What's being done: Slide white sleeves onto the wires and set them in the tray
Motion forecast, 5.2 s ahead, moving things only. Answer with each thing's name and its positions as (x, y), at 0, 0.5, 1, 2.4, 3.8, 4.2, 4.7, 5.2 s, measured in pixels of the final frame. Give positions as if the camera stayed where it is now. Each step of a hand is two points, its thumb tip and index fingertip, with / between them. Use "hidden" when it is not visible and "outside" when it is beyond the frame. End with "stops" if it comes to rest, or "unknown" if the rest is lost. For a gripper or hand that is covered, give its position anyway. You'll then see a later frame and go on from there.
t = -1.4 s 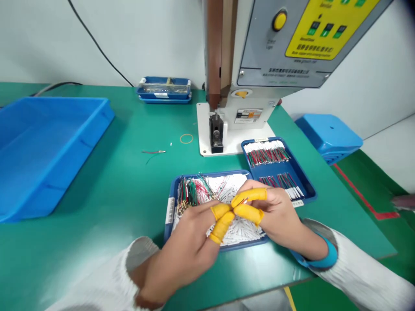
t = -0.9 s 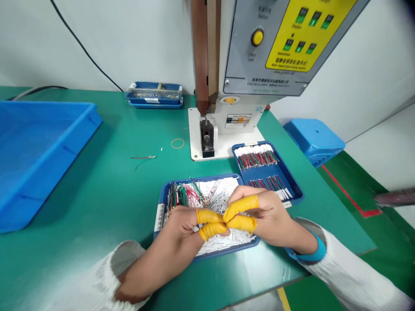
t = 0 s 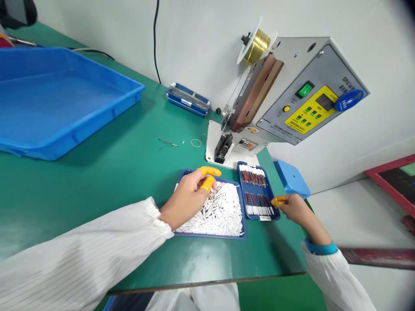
red, green and black wire set: hidden hidden hidden hidden hidden (229, 203) (235, 209) (242, 205)
left hand: (211, 183)/(217, 182) (212, 190)/(221, 187) (212, 192)/(222, 192) (256, 219)/(255, 218) (216, 193)/(213, 199) (233, 205)/(225, 205) (234, 217)/(223, 233) (242, 213)/(222, 230)
right hand: (272, 202)/(276, 206) (273, 208)/(277, 207) (269, 207)/(275, 210) (265, 204)/(269, 207) (235, 196)/(231, 194) (234, 210)/(239, 218) (245, 205)/(247, 223) (272, 184)/(268, 203)

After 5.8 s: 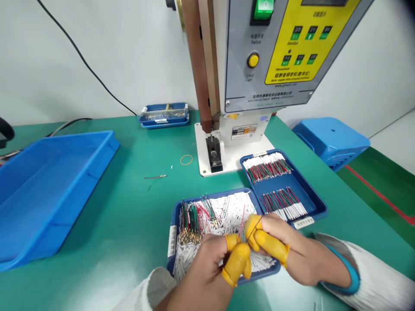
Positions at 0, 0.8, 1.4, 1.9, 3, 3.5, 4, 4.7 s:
red, green and black wire set: (244, 232) (248, 236) (257, 253) (256, 250) (257, 252) (259, 246) (198, 191) (184, 191)
left hand: (243, 254)/(239, 277) (242, 254)/(235, 282) (258, 272)/(246, 303) (251, 268)/(241, 301) (235, 264)/(237, 287) (248, 262)/(235, 291) (202, 225)/(204, 223) (190, 215)/(201, 211)
right hand: (258, 237)/(266, 254) (278, 199)/(288, 225) (261, 251)/(270, 266) (264, 242)/(280, 257) (266, 250)/(264, 261) (283, 225)/(285, 239) (258, 217)/(237, 218) (237, 238)/(223, 243)

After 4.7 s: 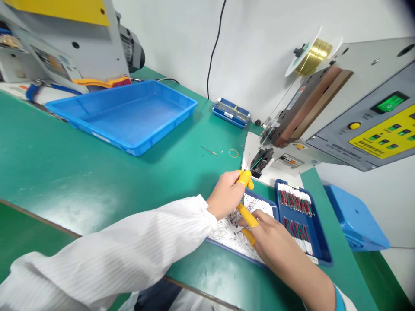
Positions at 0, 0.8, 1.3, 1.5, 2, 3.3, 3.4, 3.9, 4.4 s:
red, green and black wire set: (247, 170) (256, 179) (262, 207) (264, 211) (271, 215) (268, 220) stops
white sleeve: hidden hidden (291, 203) (294, 206) (303, 213) (286, 213) stops
left hand: (243, 187)/(251, 190) (251, 192)/(258, 196) (254, 219)/(259, 227) (258, 221)/(261, 231) (273, 222)/(270, 236) (265, 234)/(265, 236) (268, 232)/(266, 237) (263, 231)/(265, 237) (263, 230)/(266, 237)
right hand: (254, 229)/(241, 225) (268, 218)/(262, 207) (294, 206)/(298, 197) (296, 208)/(303, 200) (306, 216)/(317, 208) (291, 217)/(295, 208) (290, 217)/(294, 209) (290, 217)/(298, 208) (290, 217)/(298, 208)

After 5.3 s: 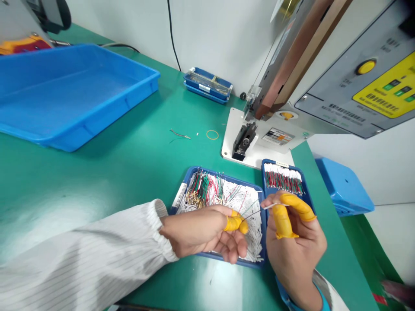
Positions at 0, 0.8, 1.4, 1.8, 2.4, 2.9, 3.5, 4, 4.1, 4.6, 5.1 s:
white sleeve: (268, 206) (248, 218) (249, 219) (249, 220) (249, 215) (249, 215) (249, 215) (250, 213) (251, 212) (254, 228) (254, 228)
white sleeve: hidden (272, 198) (272, 197) (270, 197) (277, 200) (276, 196) (270, 199) (248, 207) (249, 206) (252, 222) (252, 221)
white sleeve: hidden hidden hidden hidden hidden hidden hidden (265, 198) (267, 198) (274, 196) (271, 196)
left hand: (246, 225)/(244, 235) (250, 225)/(244, 235) (250, 234)/(244, 237) (248, 233)/(245, 238) (237, 233)/(244, 235) (237, 227)/(245, 234) (233, 230)/(245, 236) (248, 217)/(245, 233) (248, 216)/(246, 233) (251, 231)/(246, 255) (251, 229)/(246, 254)
right hand: (270, 209)/(279, 199) (271, 204)/(283, 191) (269, 203)/(279, 190) (268, 204)/(277, 191) (275, 207)/(282, 193) (275, 204)/(285, 192) (268, 206)/(279, 193) (270, 204)/(281, 187) (271, 204)/(280, 189) (275, 203)/(285, 187) (272, 202)/(280, 187)

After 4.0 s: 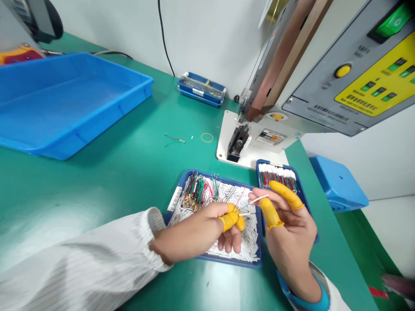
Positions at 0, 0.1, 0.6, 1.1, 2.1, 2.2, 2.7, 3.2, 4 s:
red, green and black wire set: (244, 209) (244, 208) (248, 217) (248, 217) (248, 218) (248, 218) (248, 216) (241, 198) (249, 216)
white sleeve: (244, 214) (245, 213) (249, 229) (249, 228) (249, 228) (249, 228) (248, 226) (243, 204) (249, 222)
white sleeve: (242, 208) (243, 207) (247, 222) (247, 221) (247, 221) (247, 221) (247, 219) (240, 199) (247, 216)
white sleeve: (258, 199) (259, 198) (266, 196) (264, 196) (263, 198) (262, 199) (256, 197) (234, 196) (243, 210)
left hand: (242, 218)/(240, 234) (242, 217)/(241, 233) (245, 232)/(241, 256) (246, 230)/(241, 255) (243, 231)/(241, 252) (243, 231)/(241, 252) (240, 233)/(242, 250) (239, 211)/(237, 229) (248, 229)/(244, 243)
right hand: (263, 204)/(272, 187) (263, 204)/(271, 188) (267, 202)/(276, 186) (265, 201)/(271, 187) (264, 204)/(270, 192) (264, 205)/(269, 192) (273, 203)/(266, 193) (253, 208)/(254, 199) (262, 218)/(271, 239)

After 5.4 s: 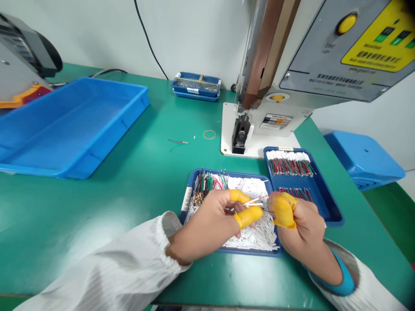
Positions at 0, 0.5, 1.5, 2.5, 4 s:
red, green and black wire set: (258, 202) (260, 200) (261, 190) (260, 196) (317, 194)
left hand: (266, 215)/(255, 220) (251, 194)/(248, 218) (265, 206)/(250, 217) (247, 216)/(245, 220) unknown
right hand: (277, 208)/(278, 225) (275, 202)/(287, 222) (253, 203)/(251, 200) (257, 202)/(254, 203) (318, 193)/(312, 194)

